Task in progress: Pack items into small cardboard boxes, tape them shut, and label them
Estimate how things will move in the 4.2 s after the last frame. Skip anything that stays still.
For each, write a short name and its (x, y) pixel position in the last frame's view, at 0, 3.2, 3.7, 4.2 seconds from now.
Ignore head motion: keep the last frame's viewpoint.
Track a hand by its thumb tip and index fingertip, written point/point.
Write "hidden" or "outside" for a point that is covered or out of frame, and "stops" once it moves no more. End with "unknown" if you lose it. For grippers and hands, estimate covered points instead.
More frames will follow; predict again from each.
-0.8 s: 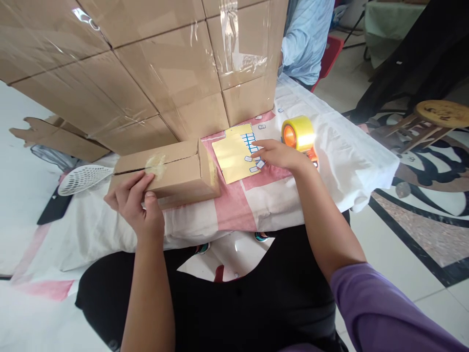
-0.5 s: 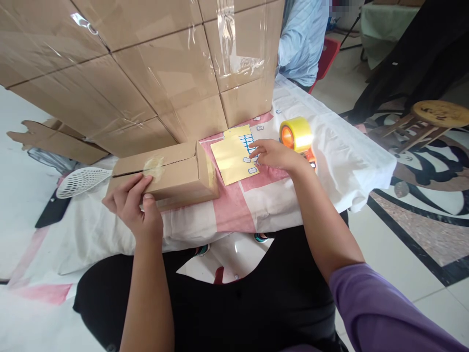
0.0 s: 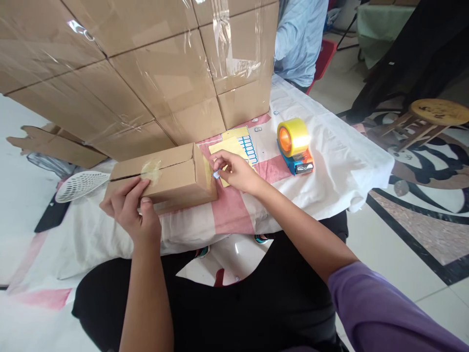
small taped cardboard box: (160, 179) (288, 78) stops
small white label sticker with blue border: (216, 175) (290, 90) stops
right hand: (222, 172)/(210, 162) (296, 119)/(294, 121) (295, 120)/(295, 125) (295, 121)/(296, 125)

